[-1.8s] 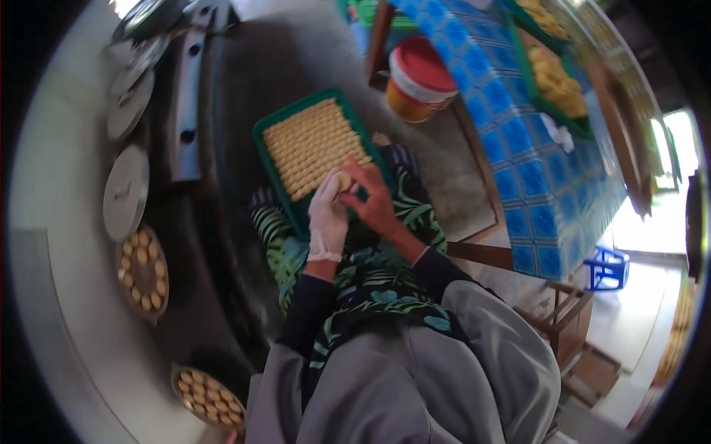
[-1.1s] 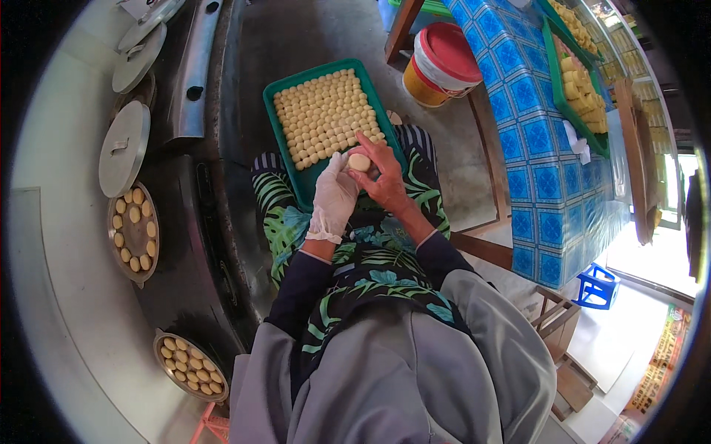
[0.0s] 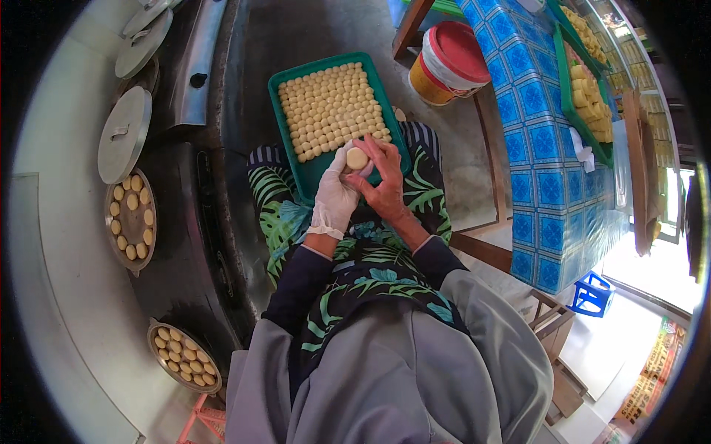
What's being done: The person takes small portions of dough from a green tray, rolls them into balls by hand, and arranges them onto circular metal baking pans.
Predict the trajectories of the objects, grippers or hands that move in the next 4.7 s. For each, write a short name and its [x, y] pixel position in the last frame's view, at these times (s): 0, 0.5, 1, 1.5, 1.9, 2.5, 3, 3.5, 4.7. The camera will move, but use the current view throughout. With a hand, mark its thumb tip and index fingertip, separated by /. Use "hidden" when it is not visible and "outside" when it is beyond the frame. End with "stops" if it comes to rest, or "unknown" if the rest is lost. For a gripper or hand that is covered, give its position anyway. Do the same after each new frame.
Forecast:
round filled dough ball: [357, 159] [345, 155] [315, 155] [320, 157] [329, 162] [329, 166] [329, 167] [329, 168] [342, 173]
left hand: [339, 149]/[353, 141] [334, 153]/[338, 138] [301, 155]/[313, 142] [316, 170]/[316, 144] [322, 171]/[324, 148] [320, 172]/[327, 153] [319, 174]/[326, 154] [319, 174]/[326, 155] [332, 168]/[335, 159]
right hand: [354, 174]/[369, 135] [346, 171]/[350, 147] [329, 169]/[320, 145] [332, 162]/[330, 155] [341, 166]/[342, 160] [358, 155]/[351, 146] [369, 158]/[370, 151] [370, 154]/[367, 156] [337, 177]/[355, 139]

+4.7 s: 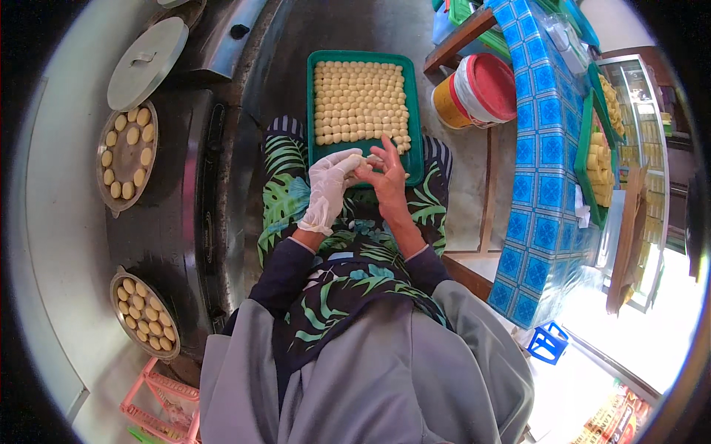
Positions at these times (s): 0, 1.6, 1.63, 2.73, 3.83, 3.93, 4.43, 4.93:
round filled dough ball: [361, 165] [347, 149] [347, 149] [344, 164] [137, 151] [118, 150] stops
left hand: [356, 158]/[359, 151] [339, 154]/[345, 135] [339, 154]/[345, 135] [315, 143]/[339, 131] [131, 153]/[132, 143] [112, 152]/[112, 146] [112, 140]/[121, 145] [121, 152]/[106, 144]
right hand: [355, 168]/[381, 137] [384, 157]/[387, 145] [385, 156]/[388, 144] [368, 163]/[355, 134] [356, 147]/[357, 132] [356, 145]/[354, 134] [354, 152]/[351, 147] [433, 140]/[432, 134]

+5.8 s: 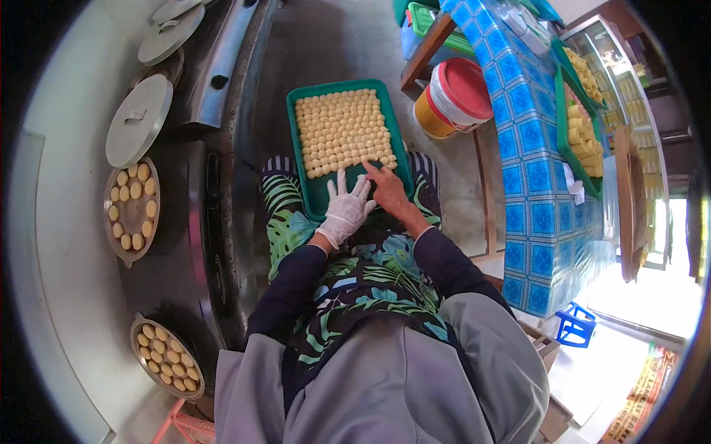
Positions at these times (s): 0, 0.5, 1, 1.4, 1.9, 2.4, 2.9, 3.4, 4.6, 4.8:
left hand: [368, 204]/[366, 182] [359, 197]/[354, 200] [356, 196]/[352, 200] [364, 195]/[357, 176] [368, 194]/[358, 173] [367, 204]/[359, 183] [364, 203]/[359, 184] [333, 196]/[338, 184] [367, 201]/[362, 178] [370, 204]/[364, 185]
right hand: [378, 185]/[366, 163] [350, 157]/[336, 143] [345, 158]/[330, 143] [379, 175]/[367, 165] [378, 180]/[362, 172] [384, 191]/[369, 183] [374, 184]/[358, 174] [365, 190]/[354, 180] [539, 144]/[539, 133] [601, 167]/[601, 165]

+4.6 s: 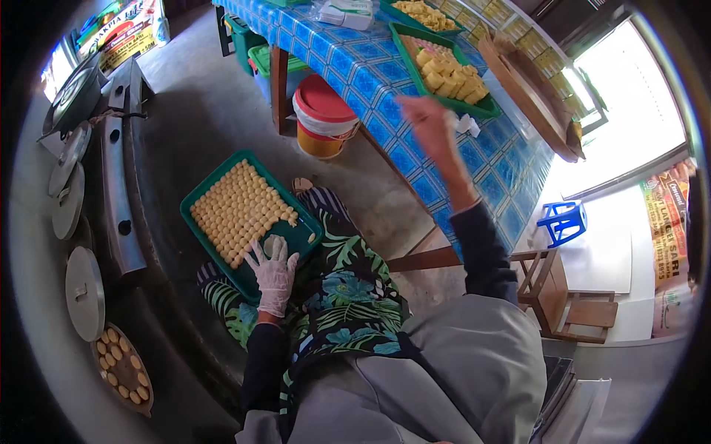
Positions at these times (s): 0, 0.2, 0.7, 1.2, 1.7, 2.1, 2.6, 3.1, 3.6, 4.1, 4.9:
pale dough wrapper piece: [274, 245] [281, 245] [281, 247] [284, 241] [282, 245] [279, 251] [283, 247] [281, 247] [276, 243] [276, 242] [288, 252]
yellow filling piece: hidden hidden hidden hidden [348, 184] [277, 246] [280, 241] [280, 244] [272, 241] [273, 240] [286, 250]
left hand: [296, 257]/[281, 241] [300, 257]/[287, 244] [283, 259]/[277, 261] [285, 251]/[280, 255] [281, 252]/[277, 251] [277, 255]/[269, 256] [266, 242]/[273, 241] [279, 254]/[280, 247] [274, 241]/[267, 234] [276, 240]/[268, 235] [285, 252]/[282, 244]
right hand: [406, 114]/[400, 103] [488, 86]/[488, 83] [482, 94]/[495, 85] [502, 89]/[514, 84] [358, 185]/[355, 168] [283, 247]/[268, 235] [285, 245]/[281, 239] [282, 239]/[280, 239] [283, 231]/[279, 230] [286, 242]/[278, 233] [288, 239]/[292, 242]

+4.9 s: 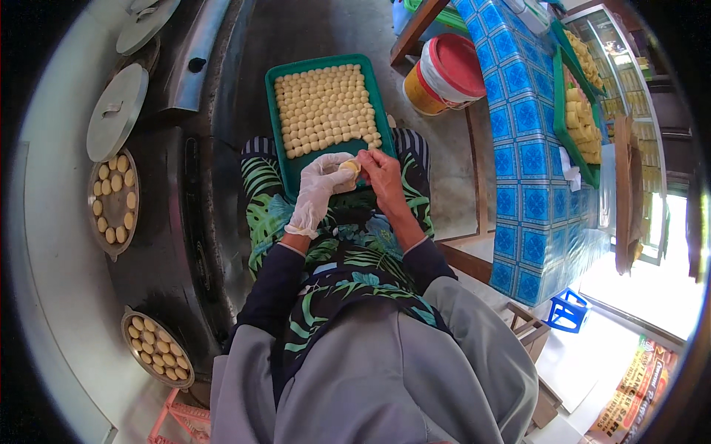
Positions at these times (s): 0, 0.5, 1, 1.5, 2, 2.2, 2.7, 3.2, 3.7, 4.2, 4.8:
pale dough wrapper piece: [350, 170] [351, 178] [361, 182] [361, 185] [355, 172] [354, 170] [358, 179] [358, 187] [346, 189] [339, 176] [336, 170]
yellow filling piece: [349, 168] [351, 177] [361, 180] [361, 185] [355, 172] [354, 170] [358, 179] [358, 187] [346, 189] [339, 176] [336, 170]
left hand: [349, 168]/[349, 159] [349, 170]/[352, 163] [360, 173]/[359, 157] [366, 185]/[360, 161] [352, 166]/[355, 155] [354, 169]/[356, 156] [364, 187]/[363, 168] [355, 174]/[354, 158] [350, 174]/[352, 168] [333, 168]/[337, 157] [331, 163]/[334, 156]
right hand: [358, 158]/[358, 163] [361, 171]/[362, 166] [370, 170]/[362, 167] [367, 181]/[366, 179] [368, 178]/[368, 156] [367, 180]/[367, 168] [363, 179]/[366, 166] [367, 176]/[362, 172] [378, 164]/[371, 158] [349, 177]/[349, 166] [343, 162]/[341, 162]

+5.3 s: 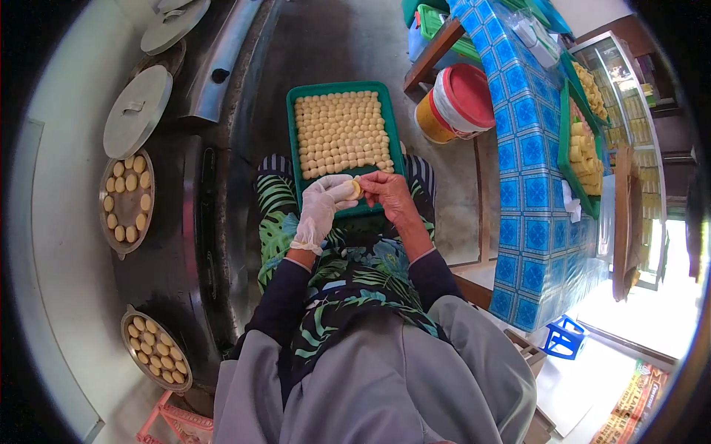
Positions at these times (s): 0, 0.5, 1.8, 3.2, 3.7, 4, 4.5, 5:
pale dough wrapper piece: [352, 189] [352, 189] [361, 184] [363, 170] stops
yellow filling piece: [352, 189] [352, 189] [361, 184] [363, 170] stops
left hand: [350, 184]/[350, 180] [349, 185]/[350, 182] [361, 181]/[359, 170] [331, 149]/[358, 150] [351, 164]/[365, 160] [347, 161]/[358, 156] [367, 171]/[369, 161] [346, 162]/[356, 158]
right hand: [362, 180]/[359, 179] [359, 202]/[358, 194] [374, 184]/[374, 178] [357, 182]/[370, 155] [355, 191]/[369, 150] [358, 188]/[377, 147] [360, 192]/[385, 155] [358, 190]/[380, 155]

